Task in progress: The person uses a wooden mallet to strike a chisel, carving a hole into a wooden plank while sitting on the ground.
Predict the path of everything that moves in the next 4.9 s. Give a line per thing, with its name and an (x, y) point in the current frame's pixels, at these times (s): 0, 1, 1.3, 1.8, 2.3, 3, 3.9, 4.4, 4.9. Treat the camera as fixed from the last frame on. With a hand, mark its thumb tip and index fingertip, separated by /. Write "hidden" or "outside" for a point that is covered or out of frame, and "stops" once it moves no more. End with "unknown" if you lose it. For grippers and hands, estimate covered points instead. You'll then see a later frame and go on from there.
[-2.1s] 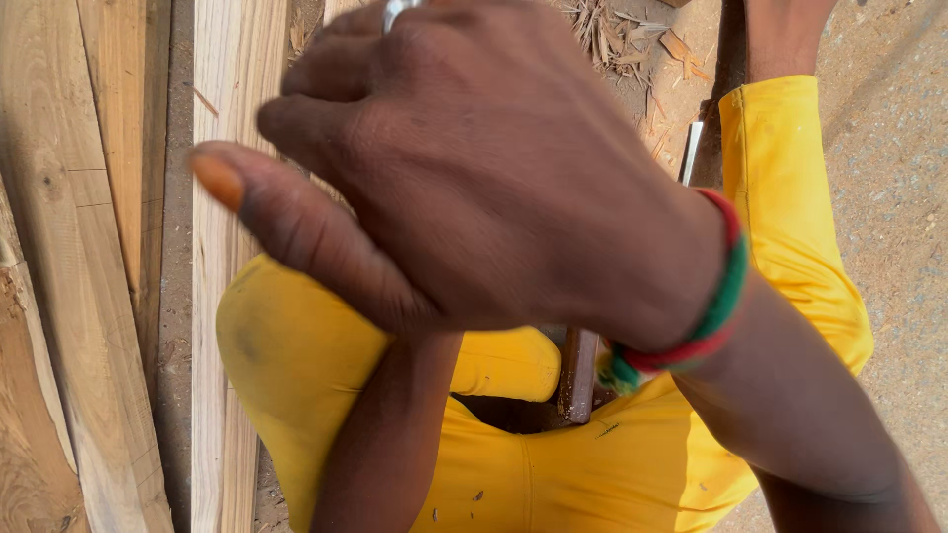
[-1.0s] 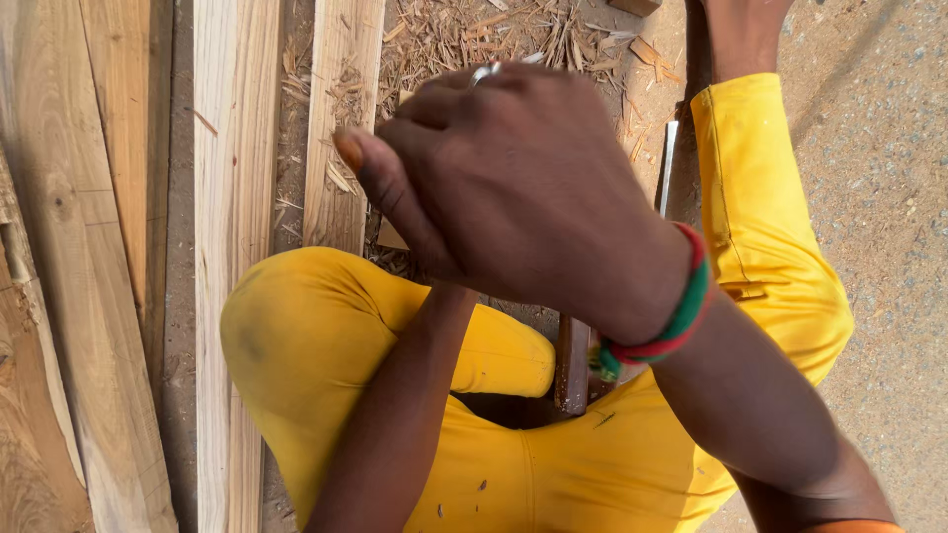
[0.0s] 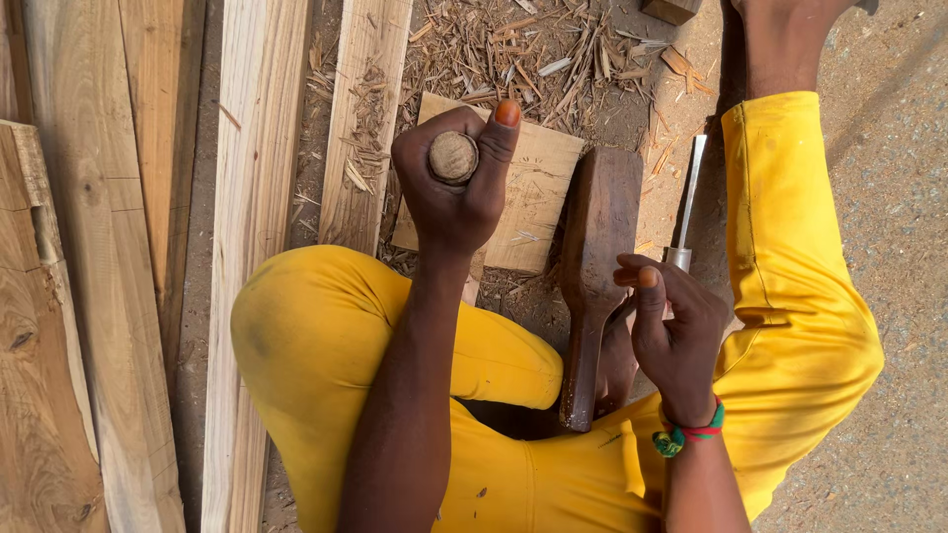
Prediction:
wide chisel with round wooden handle: (453, 157) hidden hidden (452, 162) (461, 161) hidden hidden (427, 142) (443, 134)
left hand: (505, 109)/(485, 175) (544, 168)/(531, 135) (554, 161)/(539, 133) (510, 107)/(482, 177) (512, 106)/(486, 173) (522, 143)/(518, 143) (424, 143)/(501, 117) (469, 84)/(470, 154) (492, 80)/(482, 148)
right hand: (646, 269)/(627, 264) (423, 136)/(426, 96) (440, 117)/(438, 111) (653, 275)/(627, 264) (652, 217)/(628, 198) (377, 189)/(392, 103) (406, 149)/(418, 89) (591, 208)/(595, 183) (550, 225)/(550, 213)

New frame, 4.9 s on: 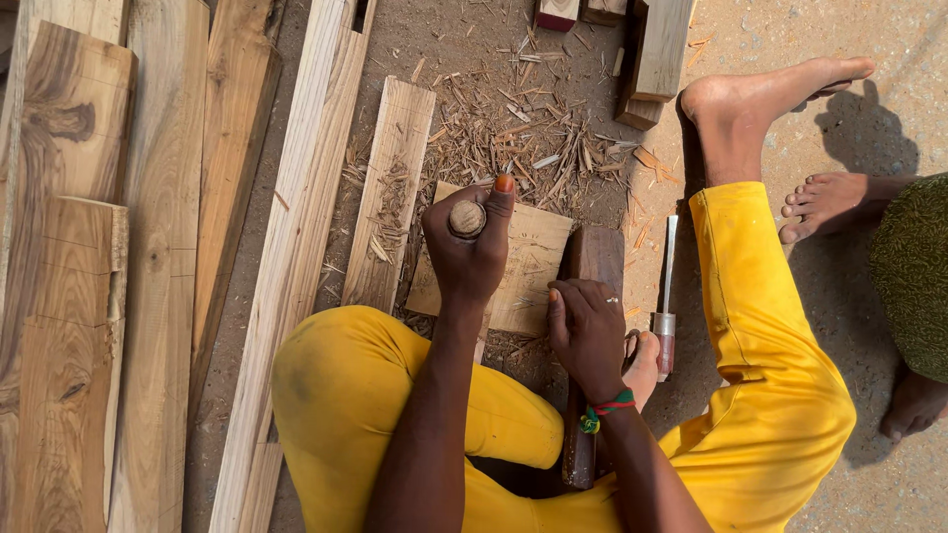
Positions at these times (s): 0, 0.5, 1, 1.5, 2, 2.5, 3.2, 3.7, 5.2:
wide chisel with round wooden handle: (467, 219) (473, 236) (447, 239) (439, 243) (452, 249) (458, 250) (459, 260) hidden hidden
left hand: (504, 180)/(497, 230) (510, 196)/(496, 245) (486, 200)/(481, 248) (482, 210)/(477, 254) (493, 212)/(481, 257) (496, 216)/(487, 257) (499, 225)/(489, 259) (515, 228)/(507, 252) (513, 234)/(526, 236)
right hand: (555, 294)/(554, 284) (554, 289)/(554, 284) (555, 290)/(554, 284) (568, 281)/(564, 278) (566, 281)/(562, 278) (566, 280)/(563, 280) (572, 230)/(569, 228) (367, 229)/(436, 237) (419, 237)/(450, 257)

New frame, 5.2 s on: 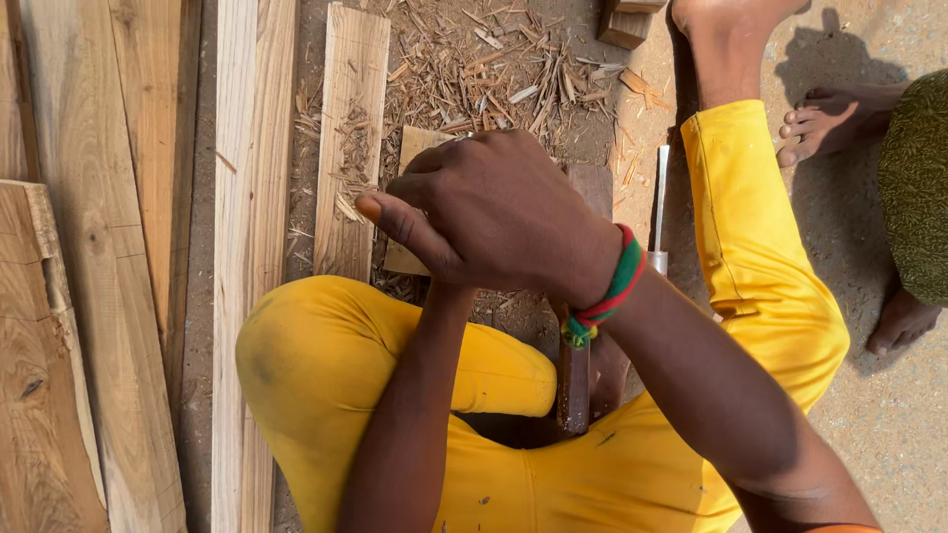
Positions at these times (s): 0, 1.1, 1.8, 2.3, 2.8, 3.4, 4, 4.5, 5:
wide chisel with round wooden handle: hidden (435, 179) (462, 188) hidden hidden (378, 192) (484, 170) (365, 157) (385, 173)
left hand: (490, 180)/(507, 180) (497, 151)/(493, 166) (507, 143)/(488, 187) (520, 144)/(501, 180) (515, 144)/(499, 169) (431, 125)/(426, 196) (526, 136)/(501, 181) (422, 101)/(412, 159) (424, 114)/(426, 161)
right hand: (368, 204)/(414, 218) (448, 158)/(439, 128) (515, 173)/(500, 110) (375, 200)/(414, 170) (400, 185)/(405, 162) (637, 215)/(629, 198) (577, 227)/(577, 215) (590, 228)/(585, 217) (594, 222)/(590, 212)

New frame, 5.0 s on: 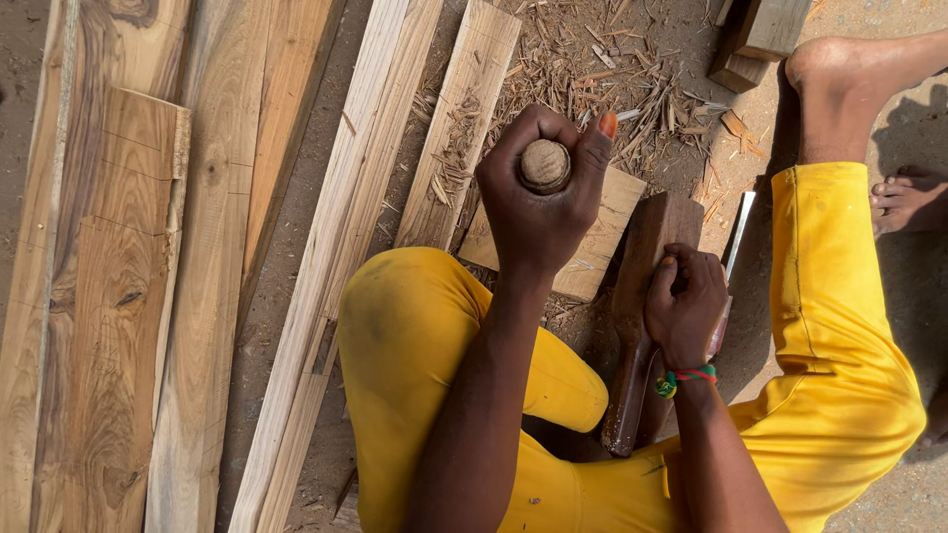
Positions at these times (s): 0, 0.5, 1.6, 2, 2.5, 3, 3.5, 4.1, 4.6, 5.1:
wide chisel with round wooden handle: (544, 166) (515, 163) (638, 220) (558, 205) (603, 220) (660, 240) (575, 184) (588, 208) hidden hidden
left hand: (607, 119)/(582, 163) (568, 101)/(551, 183) (709, 237)/(679, 217) (677, 205)/(656, 188) (653, 202)/(651, 182) (731, 243)/(693, 245) (622, 143)/(603, 190) (629, 170)/(606, 202) (577, 210)/(592, 156) (597, 223)/(619, 214)
right hand: (672, 260)/(669, 249) (699, 246)/(688, 241) (695, 194)/(683, 171) (524, 171)/(521, 150) (514, 179)/(531, 179) (678, 179)/(649, 191) (864, 203)/(780, 201) (726, 185)/(685, 175) (523, 189)/(545, 186) (618, 168)/(597, 182)

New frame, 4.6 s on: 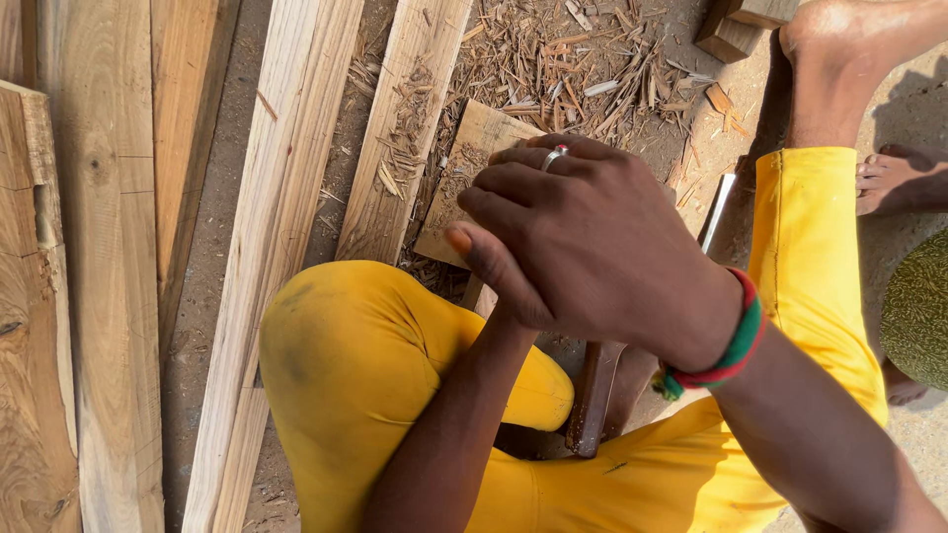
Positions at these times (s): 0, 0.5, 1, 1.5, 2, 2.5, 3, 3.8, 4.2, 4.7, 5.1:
wide chisel with round wooden handle: hidden hidden hidden hidden (681, 346) (561, 226) (544, 247) hidden hidden hidden (508, 210)
left hand: (530, 242)/(552, 167) (556, 247)/(584, 230) (489, 213)/(546, 208) (469, 244)/(509, 196) (806, 404)/(724, 381) (617, 175)/(587, 234) (590, 205)/(565, 238) (496, 203)/(548, 206) (488, 190)/(557, 178) (501, 212)/(546, 194) (571, 177)/(567, 210)
right hand: (456, 232)/(489, 217) (556, 264)/(540, 245) (474, 234)/(506, 245) (465, 259)/(473, 208) (903, 342)/(845, 289) (844, 260)/(806, 236) (547, 284)/(533, 196) (457, 216)/(494, 232) (456, 200)/(503, 232) (460, 222)/(474, 220) (720, 249)/(648, 192)

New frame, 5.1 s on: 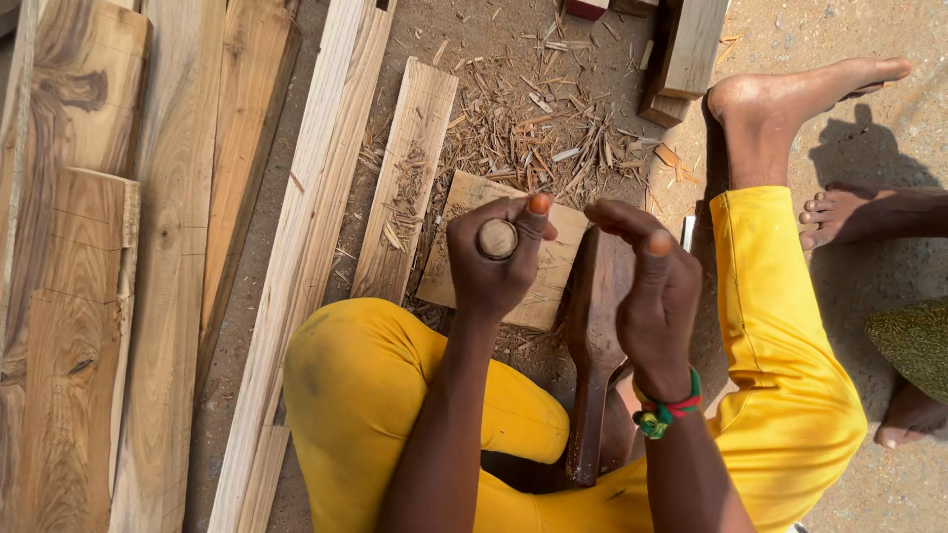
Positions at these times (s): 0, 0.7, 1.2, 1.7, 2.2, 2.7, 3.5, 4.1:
wide chisel with round wooden handle: (496, 238) (496, 243) hidden hidden hidden hidden (476, 249) (517, 225)
left hand: (541, 206)/(544, 236) (538, 204)/(513, 249) (449, 244)/(495, 209) (452, 246)/(508, 217) (453, 244)/(517, 228) (475, 230)/(517, 220) (533, 207)/(500, 254) (558, 193)/(545, 225)
right hand: (655, 239)/(602, 211) (646, 267)/(608, 257) (425, 255)/(457, 224) (445, 235)/(456, 222) (433, 232)/(488, 262) (454, 247)/(462, 252) (730, 243)/(668, 237) (691, 188)/(645, 189)

